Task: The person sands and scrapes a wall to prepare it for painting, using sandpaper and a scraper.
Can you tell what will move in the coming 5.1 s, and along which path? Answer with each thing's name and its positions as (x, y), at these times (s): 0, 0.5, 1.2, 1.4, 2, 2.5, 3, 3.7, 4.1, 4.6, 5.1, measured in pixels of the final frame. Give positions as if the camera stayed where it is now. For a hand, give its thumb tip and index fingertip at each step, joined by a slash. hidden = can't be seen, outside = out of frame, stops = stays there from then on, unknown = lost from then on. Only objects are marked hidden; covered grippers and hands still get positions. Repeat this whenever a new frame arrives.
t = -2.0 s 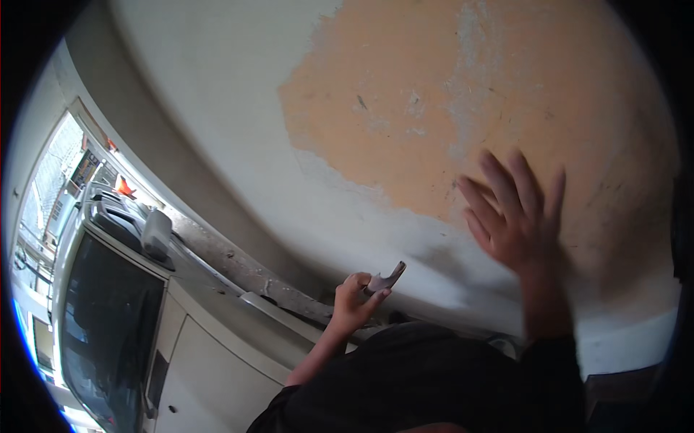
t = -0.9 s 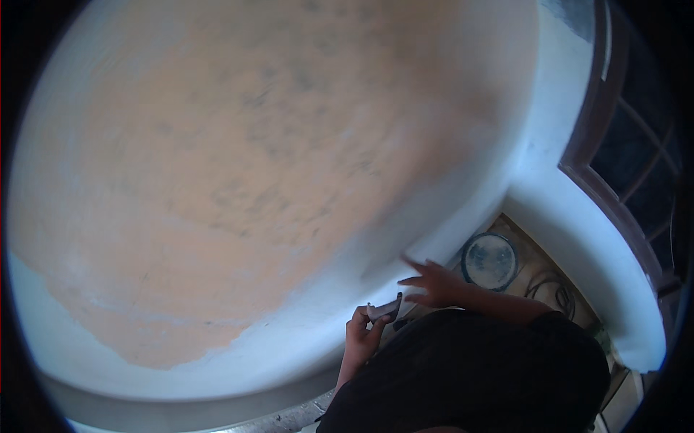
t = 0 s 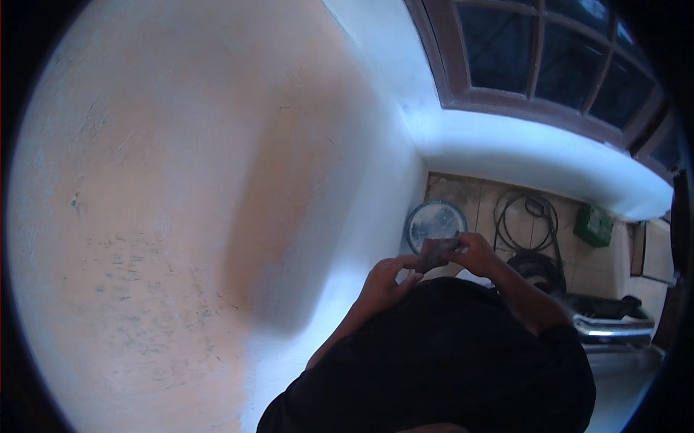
folded brown sandpaper: (436, 253) (378, 281) (379, 297) (376, 302) (370, 305) (420, 283) (435, 239) (396, 146) (333, 90) (360, 109) (375, 101)
left hand: (417, 278)/(414, 263) (360, 292)/(355, 283) (361, 314)/(360, 296) (357, 315)/(355, 297) (354, 317)/(353, 303) (364, 306)/(366, 285) (375, 287)/(376, 267) (275, 121)/(268, 99) (266, 129)/(254, 102) (277, 136)/(259, 117) (279, 136)/(258, 123)
right hand: (445, 256)/(450, 249) (387, 288)/(396, 281) (387, 304)/(397, 297) (387, 310)/(396, 302) (381, 313)/(388, 303) (414, 292)/(421, 286) (430, 253)/(436, 246) (401, 158)/(397, 152) (332, 110)/(337, 85) (352, 124)/(367, 104) (370, 96)/(374, 103)

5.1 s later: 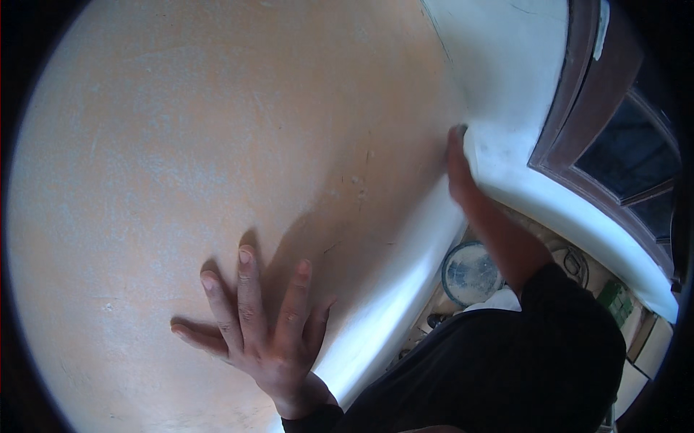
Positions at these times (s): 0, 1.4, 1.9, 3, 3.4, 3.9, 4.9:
folded brown sandpaper: (460, 136) (466, 162) (454, 175) (436, 280) (452, 339) (416, 332) outside
left hand: (336, 297)/(302, 262) (346, 296)/(306, 256) (343, 295)/(300, 252) (371, 302)/(362, 276) (435, 347)/(445, 318) (406, 337)/(414, 325) (280, 427)/(275, 432)
right hand: (458, 133)/(455, 133) (471, 131)/(459, 143) (460, 161)/(453, 171) (446, 270)/(434, 272) (461, 342)/(454, 316) (414, 330)/(412, 316) (314, 325)/(284, 324)

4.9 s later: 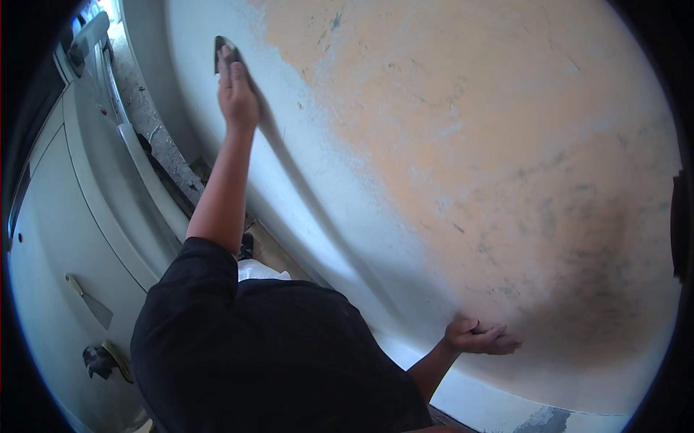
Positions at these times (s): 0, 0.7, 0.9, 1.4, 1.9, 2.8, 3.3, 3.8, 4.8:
folded brown sandpaper: (226, 56) (272, 106) (342, 190) (285, 58) (244, 53) (327, 163) (349, 163) (381, 300) (410, 332)
left hand: (247, 67)/(234, 49) (288, 127)/(284, 100) (341, 207)/(357, 188) (304, 82)/(286, 50) (260, 69)/(244, 46) (331, 178)/(341, 155) (349, 184)/(371, 168) (365, 312)/(382, 311) (498, 352)/(516, 359)

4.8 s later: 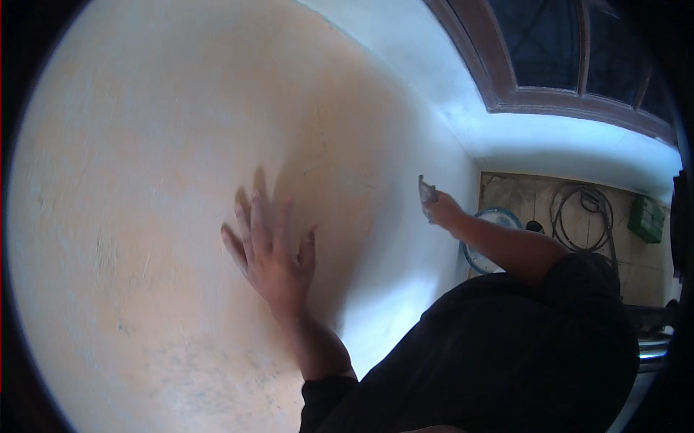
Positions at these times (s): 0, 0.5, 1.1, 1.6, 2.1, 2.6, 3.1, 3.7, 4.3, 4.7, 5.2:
folded brown sandpaper: (427, 194) (436, 138) (429, 131) (434, 110) (415, 153) (476, 192) (466, 235) (422, 255) (464, 244) (507, 203) (486, 224)
left hand: (315, 227)/(296, 201) (334, 234)/(317, 215) (338, 247)/(311, 230) (334, 247)/(308, 230) (331, 231)/(311, 218) (372, 241)/(362, 216) (452, 244)/(450, 240) (434, 256)/(430, 257) (461, 245)/(461, 245) (495, 204)/(494, 198) (476, 236)/(468, 234)
right hand: (423, 203)/(422, 200) (432, 119)/(429, 136) (414, 126)/(426, 128) (432, 105)/(431, 114) (416, 164)/(418, 150) (484, 167)/(465, 179) (468, 215)/(455, 216) (458, 319)/(428, 288) (495, 241)/(485, 221) (521, 195)/(509, 186) (496, 209)/(486, 199)

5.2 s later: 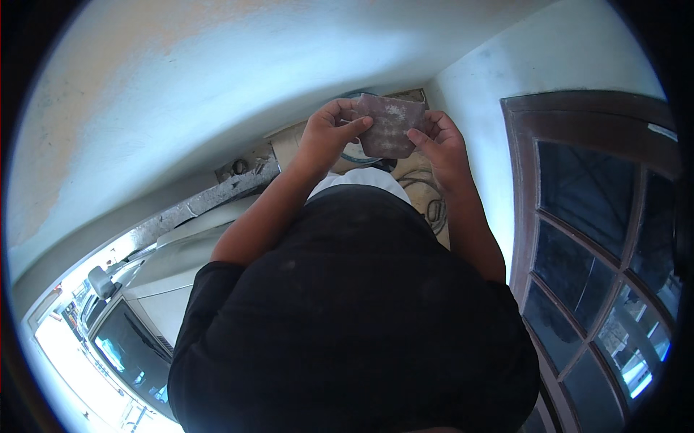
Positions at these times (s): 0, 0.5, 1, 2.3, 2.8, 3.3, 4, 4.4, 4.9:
folded brown sandpaper: (389, 126) (355, 153) (333, 159) (444, 110) outside hidden hidden hidden hidden
left hand: (371, 121)/(367, 109) (337, 140)/(336, 128) (318, 147)/(316, 135) (420, 106)/(412, 89) unknown
right hand: (411, 132)/(416, 116) (381, 170)/(391, 141) (361, 182)/(368, 149) (458, 96)/(442, 85) (532, 0)/outside unknown

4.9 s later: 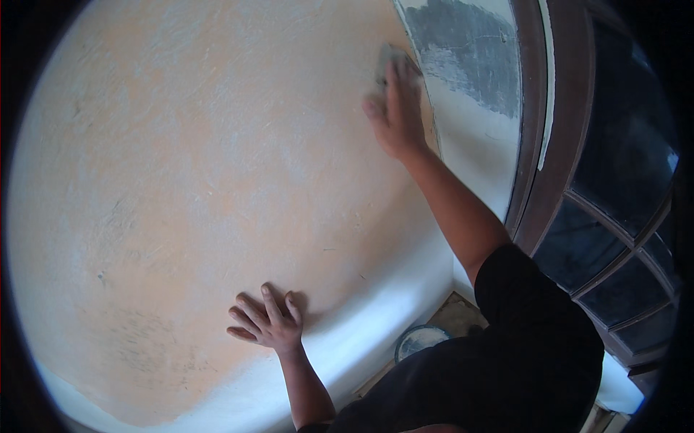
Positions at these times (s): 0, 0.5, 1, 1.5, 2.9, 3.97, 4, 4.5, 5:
folded brown sandpaper: (397, 69) (397, 46) (410, 86) (432, 141) (339, 2) (353, 194) (347, 174) (310, 279) (300, 284)
right hand: (368, 102)/(394, 64) (360, 70)/(398, 39) (370, 101)/(408, 71) (399, 147)/(431, 130) (302, 47)/outside (335, 221)/(344, 175) (332, 208)/(339, 159) (308, 308)/(289, 290) (316, 303)/(301, 299)

